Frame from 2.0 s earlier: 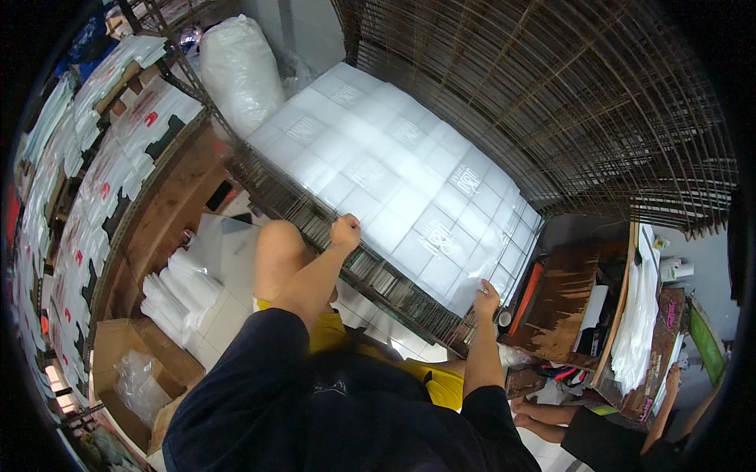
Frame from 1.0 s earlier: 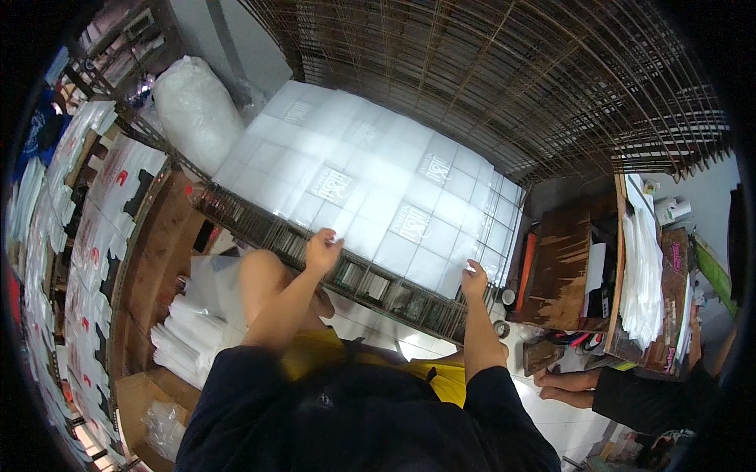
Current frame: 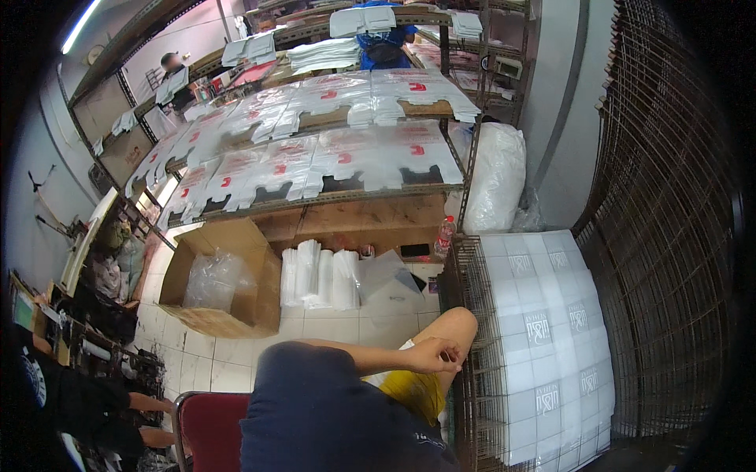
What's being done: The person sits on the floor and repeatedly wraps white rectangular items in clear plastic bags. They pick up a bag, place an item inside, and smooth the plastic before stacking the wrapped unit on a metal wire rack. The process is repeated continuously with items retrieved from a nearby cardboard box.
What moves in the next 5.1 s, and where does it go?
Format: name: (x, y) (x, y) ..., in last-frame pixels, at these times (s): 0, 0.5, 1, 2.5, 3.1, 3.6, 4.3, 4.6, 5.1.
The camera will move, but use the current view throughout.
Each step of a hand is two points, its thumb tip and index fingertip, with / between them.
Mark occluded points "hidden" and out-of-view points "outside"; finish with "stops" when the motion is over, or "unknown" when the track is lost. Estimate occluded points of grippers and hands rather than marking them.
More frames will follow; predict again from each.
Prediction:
translucent plastic bag with white logo: hidden hidden hidden hidden hidden hidden outside (610, 465) (610, 458)
left hand: (460, 370)/(460, 361) (461, 408)/(465, 399) (455, 409)/(462, 399) (443, 407)/(449, 397) (447, 405)/(451, 397) outside (632, 440)/(639, 431) (639, 404)/(642, 396) (560, 433)/(568, 429)

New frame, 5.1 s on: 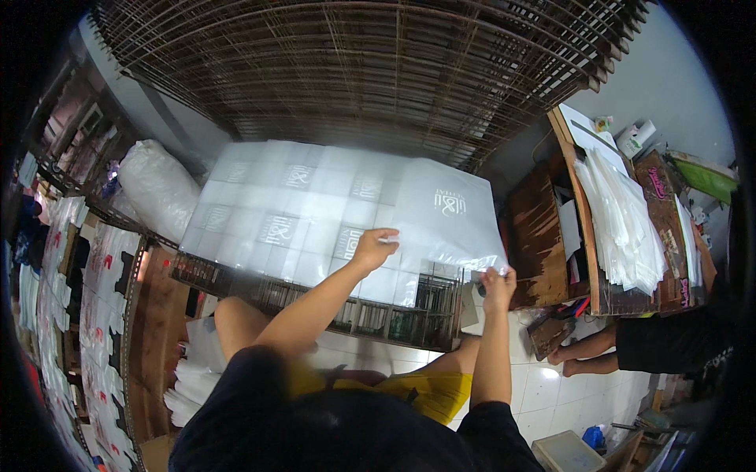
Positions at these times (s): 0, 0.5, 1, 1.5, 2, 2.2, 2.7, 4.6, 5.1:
translucent plastic bag with white logo: (446, 210) (433, 220) stops
translucent plastic bag with white logo: hidden hidden hidden hidden hidden hidden hidden (628, 219) (593, 208)
left hand: (396, 247)/(397, 234) (385, 266)/(385, 255) (383, 262)/(382, 252) (352, 326)/(350, 317) (361, 323)/(359, 312) (366, 313)/(364, 299) (371, 29)/outside (346, 345)/(341, 328) (391, 364)/(389, 341)
right hand: (491, 269)/(499, 264) (469, 281)/(476, 278) (468, 278)/(473, 272) (468, 279)/(473, 271) (468, 276)/(472, 269) (468, 273)/(474, 270) (481, 316)/(488, 312) (666, 253)/(664, 252) (613, 112)/(615, 91)

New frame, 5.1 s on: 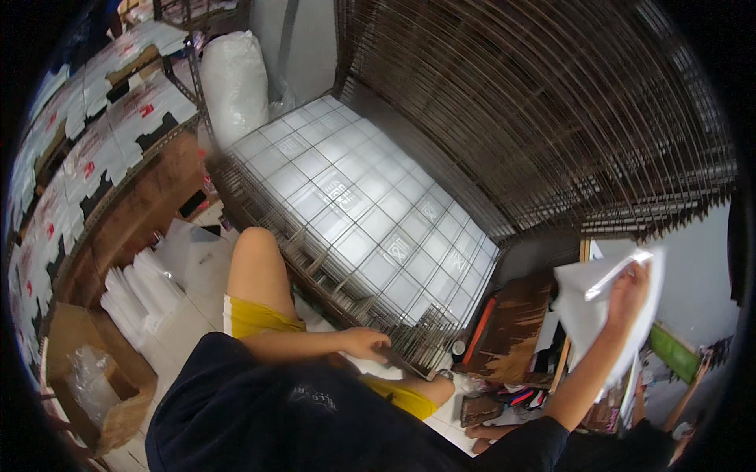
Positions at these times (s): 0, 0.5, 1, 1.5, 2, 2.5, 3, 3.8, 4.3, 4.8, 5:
translucent plastic bag with white logo: (605, 309) (381, 161) (314, 92) (334, 130) (338, 130) (338, 130) (337, 128) (343, 124) stops
translucent plastic bag with white logo: hidden hidden hidden hidden hidden hidden hidden (620, 337) (605, 359) (626, 377) (634, 394)
left hand: (382, 362)/(385, 343) (349, 349)/(343, 337) (367, 358)/(362, 350) (371, 353)/(365, 343) (372, 352)/(366, 343) (373, 358)/(369, 350) (372, 355)/(364, 348) (328, 332)/(325, 323) (305, 298)/(302, 291) (353, 324)/(356, 307) (373, 353)/(384, 341)
right hand: (635, 266)/(643, 255) (395, 125)/(371, 100) (374, 117)/(385, 100) (369, 162)/(382, 153) (369, 162)/(380, 155) (366, 165)/(379, 158) (369, 168)/(382, 161) (548, 356)/(556, 356) (590, 374)/(598, 369) (645, 387)/(652, 382) (670, 394)/(679, 389)

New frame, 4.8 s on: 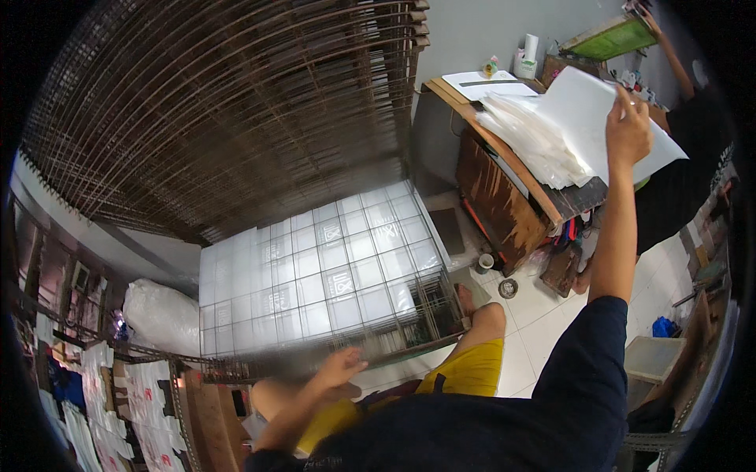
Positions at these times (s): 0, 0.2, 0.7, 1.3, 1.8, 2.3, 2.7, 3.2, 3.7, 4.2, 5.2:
translucent plastic bag with white logo: (597, 122) (618, 130) (457, 199) (323, 299) (217, 296) (221, 319) (235, 318) stops
left hand: (368, 365)/(361, 351) (393, 371)/(396, 353) (355, 272)/(409, 278) (321, 325)/(329, 320) (179, 321)/(179, 317) (265, 382)/(244, 380) (267, 379)/(261, 377) (266, 379)/(263, 379) (266, 379)/(264, 379) (266, 377)/(265, 378) (275, 377)/(267, 371)
right hand: (624, 101)/(623, 88) (649, 76)/(648, 58) (554, 114)/(541, 82) (283, 273)/(279, 265) (229, 263)/(219, 251) (268, 323)/(263, 308) (275, 324)/(271, 309) (273, 323)/(268, 308) (271, 323)/(268, 309) (273, 323)/(269, 307) (518, 224)/(528, 214)

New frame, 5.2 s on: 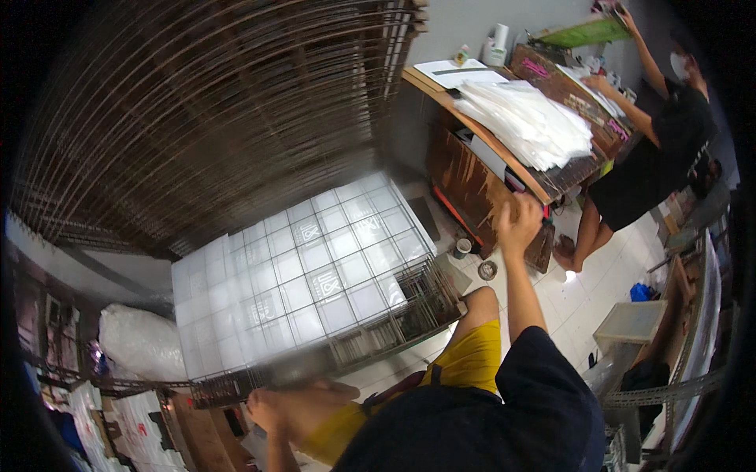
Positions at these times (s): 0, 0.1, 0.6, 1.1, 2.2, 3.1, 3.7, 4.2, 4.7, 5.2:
translucent plastic bag with white logo: hidden hidden (565, 98) (536, 111) (273, 320) (247, 261) stops
left hand: (274, 395)/(264, 390) (308, 391)/(291, 383) (363, 396)/(355, 386) (361, 402)/(351, 396) (395, 384)/(382, 373) (403, 380)/(395, 375) (405, 381)/(396, 376) (405, 381)/(397, 376) (401, 381)/(390, 376) (393, 378)/(384, 374)
right hand: (506, 207)/(514, 196) (526, 203)/(536, 193) (599, 147)/(586, 147) (551, 129)/(549, 132) (310, 254)/(267, 256) (306, 242)/(300, 228) (301, 239)/(296, 224) (302, 241)/(297, 228) (323, 266)/(314, 254) (478, 205)/(481, 186)

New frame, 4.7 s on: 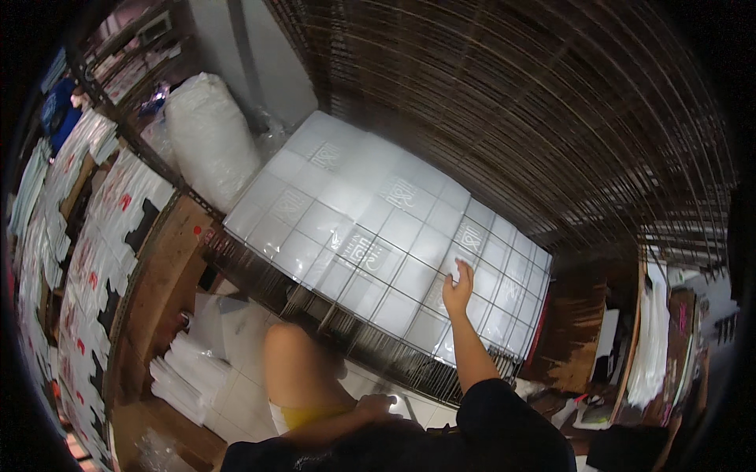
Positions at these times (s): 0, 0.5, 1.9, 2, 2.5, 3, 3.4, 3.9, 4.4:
translucent plastic bag with white logo: hidden hidden (661, 368) (662, 371) (676, 391) (619, 370) (507, 390) (385, 247) (375, 251)
left hand: (401, 418)/(393, 401) (401, 413)/(392, 397) (358, 386)/(355, 372) (362, 390)/(357, 375) (424, 417)/(422, 401) (487, 407)/(520, 438) (359, 369)/(415, 376) (301, 273)/(293, 256) (293, 311)/(264, 287)
right hand: (454, 277)/(460, 261) (587, 377)/(604, 371) (659, 395)/(652, 379) (655, 377)/(647, 374) (698, 375)/(702, 377) (687, 357)/(701, 325) (592, 394)/(618, 324) (495, 291)/(501, 255) (432, 298)/(441, 276)

